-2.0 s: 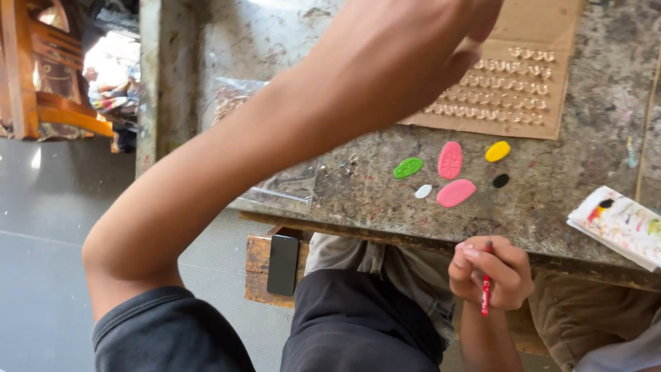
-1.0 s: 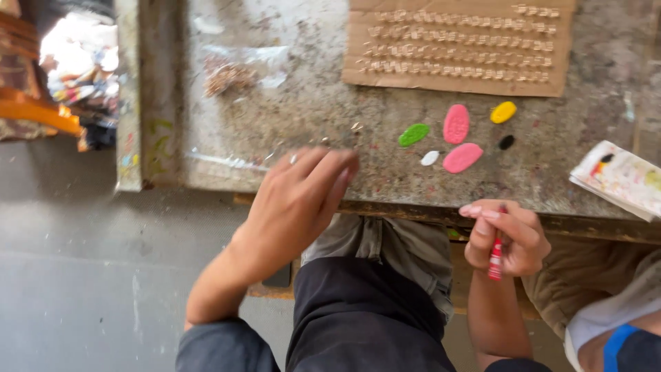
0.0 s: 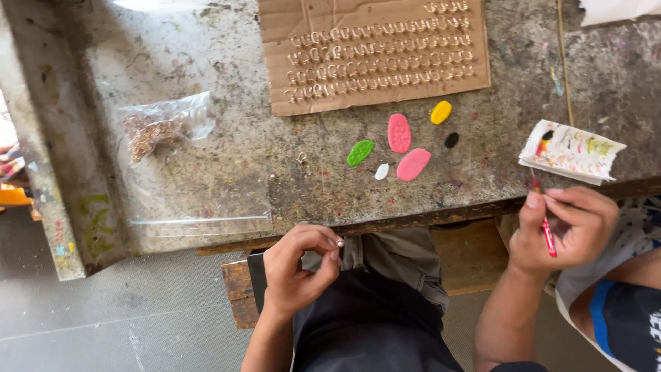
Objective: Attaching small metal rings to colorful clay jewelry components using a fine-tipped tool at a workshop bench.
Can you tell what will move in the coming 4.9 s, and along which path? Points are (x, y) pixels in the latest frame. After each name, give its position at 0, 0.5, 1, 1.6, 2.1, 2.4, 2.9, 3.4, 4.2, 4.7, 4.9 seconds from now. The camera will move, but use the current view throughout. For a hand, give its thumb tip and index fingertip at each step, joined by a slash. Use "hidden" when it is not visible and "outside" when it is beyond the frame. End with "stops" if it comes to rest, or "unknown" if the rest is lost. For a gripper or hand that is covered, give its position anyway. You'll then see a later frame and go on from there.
red fine-tipped tool: (543, 217) (478, 211) (457, 182) (442, 174) (440, 175) (452, 208) (386, 237) stops
small gold earring piece: (340, 243) (339, 240) (337, 235) (337, 228) (334, 225) (331, 221) stops
left hand: (336, 246)/(331, 250) (335, 240)/(333, 241) (332, 235)/(330, 235) (331, 230)/(330, 229) (331, 225)/(327, 227) (327, 223)/(323, 224) stops
right hand: (540, 195)/(551, 206) (451, 195)/(467, 197) (429, 163)/(444, 173) (416, 154)/(428, 164) (414, 157)/(427, 165) (422, 198)/(425, 194) (349, 227)/(359, 229) (343, 228)/(351, 230) stops

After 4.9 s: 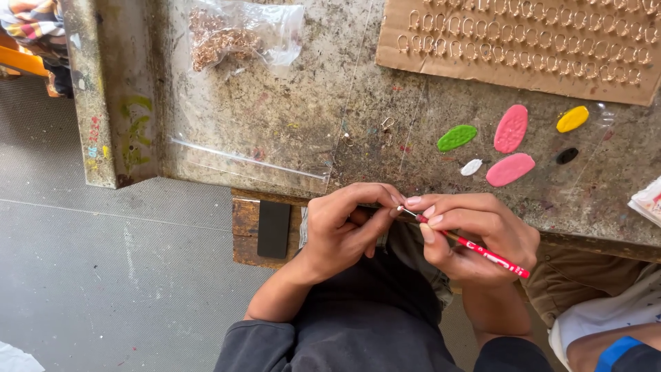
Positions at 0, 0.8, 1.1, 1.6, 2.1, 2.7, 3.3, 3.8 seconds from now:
red fine-tipped tool: (467, 244) (466, 244) (466, 244) (468, 243) (469, 243) (446, 240) (478, 292) outside
small gold earring piece: (400, 208) (399, 209) (399, 209) (400, 210) (399, 211) (403, 230) (426, 271) (415, 235)
left hand: (397, 208)/(393, 205) (395, 209)/(393, 207) (395, 209)/(393, 207) (395, 209)/(393, 207) (396, 209)/(393, 208) (404, 233)/(401, 228) (421, 262)/(422, 250) (410, 231)/(405, 230)
right hand: (419, 218)/(431, 224) (419, 219)/(430, 224) (420, 218)/(432, 224) (419, 217)/(433, 223) (420, 218)/(431, 221) (417, 220)/(413, 223) (471, 280)/(439, 268) outside

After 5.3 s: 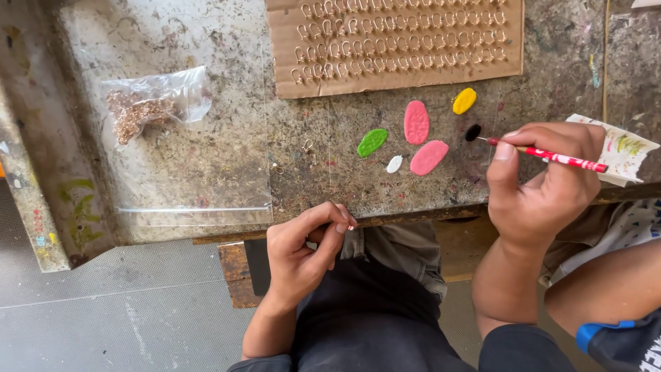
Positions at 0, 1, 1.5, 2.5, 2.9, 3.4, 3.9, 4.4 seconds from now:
red fine-tipped tool: (544, 154) (529, 187) (408, 245) (400, 245) (399, 245) (397, 248) (396, 248) (430, 250)
right hand: (511, 138)/(514, 142) (492, 175)/(492, 172) (364, 230)/(374, 235) (360, 230)/(368, 234) (359, 231)/(367, 236) (358, 237)/(367, 239) (357, 239)/(366, 239) (392, 242)/(406, 233)

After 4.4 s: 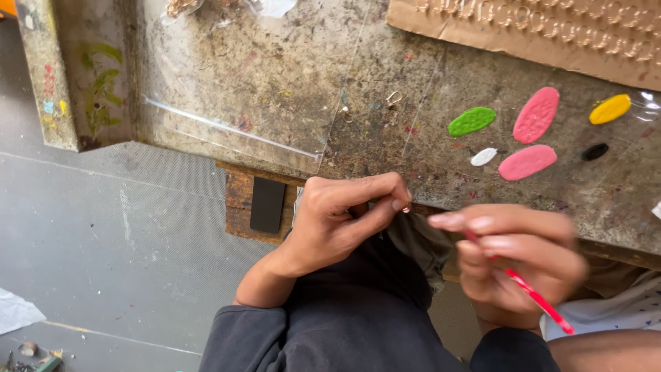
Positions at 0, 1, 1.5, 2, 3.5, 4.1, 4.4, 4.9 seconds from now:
red fine-tipped tool: (513, 275) outside (502, 266) (481, 257) (473, 256) stops
right hand: (464, 246)/(488, 244) (650, 151)/(647, 160) (443, 239)/(453, 242) (430, 227)/(442, 233) stops

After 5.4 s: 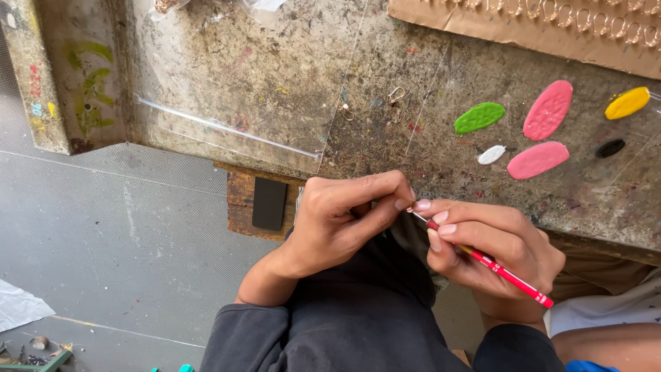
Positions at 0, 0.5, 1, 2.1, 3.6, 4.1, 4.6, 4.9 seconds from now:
red fine-tipped tool: (482, 259) (538, 287) outside outside (486, 258) stops
small gold earring piece: (409, 210) (414, 211) (418, 208) (426, 213) (416, 201) stops
left hand: (400, 200)/(407, 200) (407, 198)/(408, 208) (412, 194)/(410, 203) (420, 197)/(417, 210) (407, 191)/(406, 204) stops
right hand: (432, 228)/(444, 235) (499, 235)/(507, 255) outside outside (438, 230)/(451, 234) stops

